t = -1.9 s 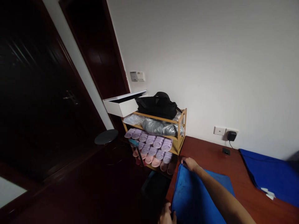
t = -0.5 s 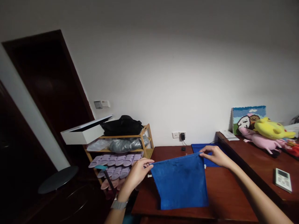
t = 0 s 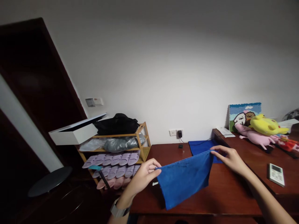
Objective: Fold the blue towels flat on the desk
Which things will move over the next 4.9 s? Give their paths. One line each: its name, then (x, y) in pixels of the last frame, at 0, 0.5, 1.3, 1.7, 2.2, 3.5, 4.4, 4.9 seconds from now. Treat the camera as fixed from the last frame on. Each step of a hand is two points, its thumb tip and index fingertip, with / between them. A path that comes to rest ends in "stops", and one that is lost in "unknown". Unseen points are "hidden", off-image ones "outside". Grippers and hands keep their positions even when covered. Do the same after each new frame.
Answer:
light blue towel: (185, 178) (189, 181) (175, 185) stops
left hand: (163, 170)/(160, 169) (164, 174)/(163, 171) (156, 200)/(154, 203) (151, 203)/(155, 203) (186, 192)/(187, 184) (164, 190)/(160, 182) (164, 184)/(160, 176) (164, 184)/(160, 175)
right hand: (212, 152)/(210, 151) (187, 143)/(184, 142) (194, 194)/(193, 185) (196, 205)/(195, 193) (193, 192)/(195, 183) (192, 184)/(193, 176) (192, 184)/(193, 176) (189, 171)/(191, 165)

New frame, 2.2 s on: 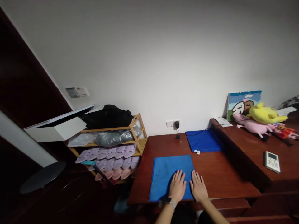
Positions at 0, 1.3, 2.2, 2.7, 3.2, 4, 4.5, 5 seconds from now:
left hand: (183, 182)/(184, 174) (161, 181)/(158, 173) (161, 174)/(157, 167) (161, 175)/(157, 167) (178, 167)/(176, 158) (161, 163)/(157, 158) (185, 165)/(182, 158) (161, 164)/(157, 158)
right hand: (190, 181)/(192, 172) (189, 173)/(190, 166) (189, 173)/(190, 166) (186, 162)/(188, 156) stops

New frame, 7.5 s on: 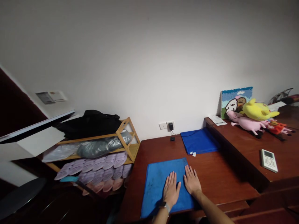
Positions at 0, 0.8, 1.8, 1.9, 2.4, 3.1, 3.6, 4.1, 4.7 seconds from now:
left hand: (180, 182)/(176, 173) (159, 188)/(155, 178) (164, 191)/(160, 180) (158, 192)/(154, 181) (156, 193)/(152, 182) (174, 185)/(171, 174) (158, 185)/(154, 175) (157, 186)/(153, 176) (175, 176)/(173, 167)
right hand: (185, 175)/(186, 167) (185, 181)/(186, 171) (187, 188)/(188, 177) (187, 188)/(188, 177) (186, 183)/(187, 173) (186, 179)/(187, 170) (186, 179)/(187, 170) (183, 170)/(184, 162) (184, 169)/(185, 161)

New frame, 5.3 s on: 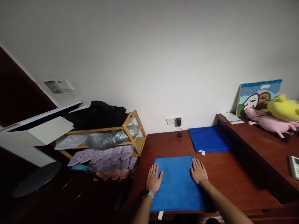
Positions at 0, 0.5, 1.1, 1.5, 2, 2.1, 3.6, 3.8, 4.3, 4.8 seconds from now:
left hand: (161, 171)/(157, 163) (161, 171)/(158, 162) (171, 166)/(168, 158) (161, 165)/(158, 157) (181, 175)/(178, 164) (172, 178)/(169, 167) (163, 190)/(159, 178) (163, 188)/(158, 177) (155, 206)/(154, 192) (156, 202)/(154, 191)
right hand: (191, 166)/(193, 158) (190, 164)/(191, 156) (190, 164)/(191, 156) (190, 163)/(192, 156) (190, 163)/(192, 155) (190, 163)/(191, 155) (193, 183)/(194, 172) (193, 183)/(194, 172) (197, 197)/(197, 183) (198, 198)/(197, 184)

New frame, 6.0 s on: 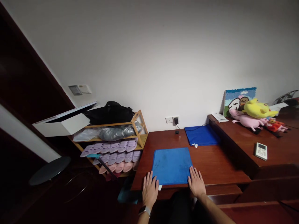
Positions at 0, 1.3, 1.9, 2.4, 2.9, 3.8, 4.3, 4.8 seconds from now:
left hand: (156, 182)/(156, 175) (167, 183)/(168, 174) (162, 178)/(158, 170) unknown

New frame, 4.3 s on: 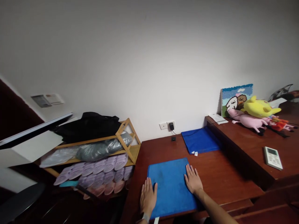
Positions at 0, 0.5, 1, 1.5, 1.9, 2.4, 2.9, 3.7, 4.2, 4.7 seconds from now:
left hand: (156, 184)/(151, 177) (175, 179)/(171, 170) (158, 181)/(153, 173) (158, 180)/(153, 172) (182, 168)/(181, 161) (155, 173)/(151, 167) (141, 189)/(139, 181) (140, 187)/(140, 180) (183, 170)/(180, 162) (150, 178)/(147, 171)
right hand: (185, 175)/(186, 166) (186, 175)/(187, 166) (184, 169)/(185, 161) (183, 165)/(184, 158) stops

